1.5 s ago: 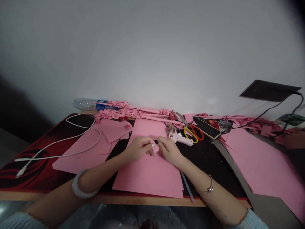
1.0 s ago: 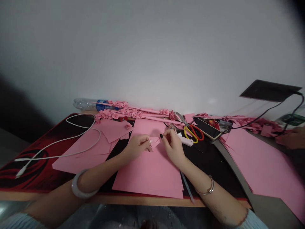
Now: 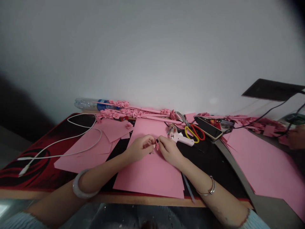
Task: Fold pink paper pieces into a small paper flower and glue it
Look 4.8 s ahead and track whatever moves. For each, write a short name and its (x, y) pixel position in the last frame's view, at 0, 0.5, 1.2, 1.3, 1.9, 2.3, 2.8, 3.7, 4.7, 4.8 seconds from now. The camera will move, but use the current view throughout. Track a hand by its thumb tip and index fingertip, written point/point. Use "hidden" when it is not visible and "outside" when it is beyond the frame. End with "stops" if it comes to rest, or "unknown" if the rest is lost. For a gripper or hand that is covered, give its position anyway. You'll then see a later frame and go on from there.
small folded pink paper piece: (157, 146) (156, 141) (154, 138) (153, 137) (154, 140) (155, 145) (156, 146) (155, 143) (153, 144) (152, 143)
left hand: (153, 147)/(155, 146) (154, 143)/(150, 144) (152, 138)/(151, 141) (151, 137)/(150, 139) (154, 140)/(153, 142) (156, 143)/(156, 146) (157, 147)/(159, 148) (154, 139)/(157, 144) (152, 139)/(155, 141) (153, 139)/(155, 141)
right hand: (160, 142)/(159, 148) (157, 144)/(153, 143) (159, 141)/(158, 137) (160, 140)/(159, 133) (160, 140)/(157, 139) (158, 141)/(156, 142) (158, 141)/(159, 145) (166, 138)/(155, 142) (159, 143)/(153, 145) (159, 143)/(154, 146)

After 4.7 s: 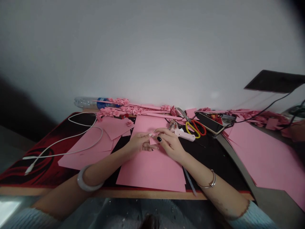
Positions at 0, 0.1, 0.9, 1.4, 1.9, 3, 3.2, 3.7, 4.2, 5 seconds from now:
left hand: (153, 135)/(155, 137) (154, 135)/(156, 137) (158, 139)/(155, 139) (157, 140)/(150, 142) (152, 137)/(152, 142) (154, 135)/(152, 140) (153, 132)/(151, 139) (152, 133)/(152, 139) (152, 134)/(150, 140) (153, 137)/(152, 142)
right hand: (160, 139)/(154, 141) (160, 139)/(155, 142) (161, 135)/(161, 134) (158, 138)/(162, 145) (159, 138)/(160, 143) (159, 137)/(158, 137) stops

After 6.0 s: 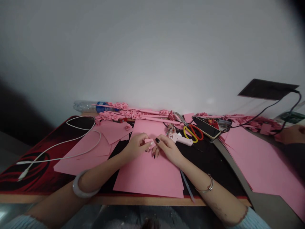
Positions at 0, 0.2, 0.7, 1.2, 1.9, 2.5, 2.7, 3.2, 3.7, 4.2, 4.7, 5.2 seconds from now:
small folded pink paper piece: (150, 142) (150, 143) (152, 146) (153, 147) (155, 155) (155, 154) (155, 155) (154, 144) (152, 142) (152, 139) (153, 142) (153, 143)
left hand: (151, 143)/(148, 145) (152, 143)/(147, 143) (153, 149)/(153, 139) (155, 153)/(156, 139) (156, 159)/(160, 139) (156, 158)/(160, 138) (156, 159)/(160, 139) (156, 149)/(156, 134) (155, 146)/(155, 140) (154, 141)/(154, 142) (155, 142)/(156, 144) (154, 140)/(155, 143)
right hand: (156, 140)/(157, 144) (155, 141)/(158, 144) (154, 145)/(156, 149) (154, 146)/(157, 149) (154, 153)/(152, 156) (154, 147)/(156, 155) (154, 151)/(153, 155) (154, 145)/(158, 149) (156, 141)/(156, 143) (159, 141)/(154, 131) (159, 140)/(153, 139) (159, 141)/(154, 139)

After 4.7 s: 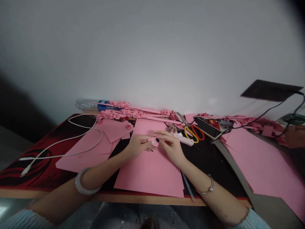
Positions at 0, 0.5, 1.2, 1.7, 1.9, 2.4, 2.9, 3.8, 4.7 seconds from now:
small folded pink paper piece: (154, 141) (154, 142) (151, 139) (152, 138) (154, 143) (155, 145) (154, 146) stops
left hand: (156, 141)/(157, 144) (155, 139)/(156, 143) (151, 136)/(154, 138) (154, 139)/(156, 137) (155, 144)/(158, 137) (157, 147)/(157, 136) (153, 147)/(155, 135) (158, 151)/(158, 135) (157, 146)/(155, 135)
right hand: (160, 140)/(154, 138) (160, 140)/(155, 139) (160, 146)/(151, 138) (160, 141)/(156, 132) (157, 142)/(159, 140) (160, 140)/(156, 140) (157, 144)/(153, 142) (155, 145)/(156, 148) (159, 142)/(152, 146)

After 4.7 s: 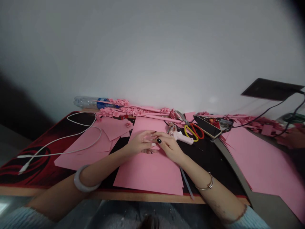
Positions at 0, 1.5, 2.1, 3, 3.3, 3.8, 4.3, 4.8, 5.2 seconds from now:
small folded pink paper piece: (155, 146) (156, 153) (154, 141) (155, 142) (155, 141) (154, 140) (154, 140) (155, 148) (156, 146)
left hand: (157, 144)/(155, 133) (154, 151)/(158, 134) (155, 143)/(154, 143) (157, 143)/(157, 148) (156, 142)/(156, 147) (156, 141)/(156, 145) (156, 142)/(156, 145) (156, 150)/(157, 153) (156, 148)/(157, 151)
right hand: (159, 140)/(152, 144) (155, 144)/(161, 150) (161, 135)/(160, 137) (156, 139)/(157, 144) (162, 135)/(157, 143) (163, 138)/(153, 139) (162, 137)/(155, 137) (157, 143)/(162, 151) (158, 139)/(162, 147)

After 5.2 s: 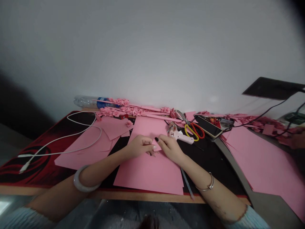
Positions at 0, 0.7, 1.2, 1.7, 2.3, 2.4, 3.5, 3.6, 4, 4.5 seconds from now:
small folded pink paper piece: (156, 146) (154, 142) (157, 142) (155, 139) (154, 138) (154, 138) (150, 136) (151, 136) (154, 146) (156, 146)
left hand: (157, 148)/(157, 151) (152, 148)/(153, 150) (155, 148)/(156, 146) (156, 140)/(159, 139) (155, 136)/(158, 137) (155, 136)/(157, 137) (153, 136)/(155, 137) (153, 137)/(155, 138) (157, 146)/(156, 151) (159, 149)/(157, 152)
right hand: (159, 139)/(162, 146) (155, 145)/(160, 150) (160, 140)/(163, 147) (158, 139)/(161, 146) (161, 138)/(154, 135) (161, 138)/(154, 136) (161, 143)/(152, 133) (163, 142)/(152, 133) (157, 141)/(158, 143) (159, 138)/(157, 142)

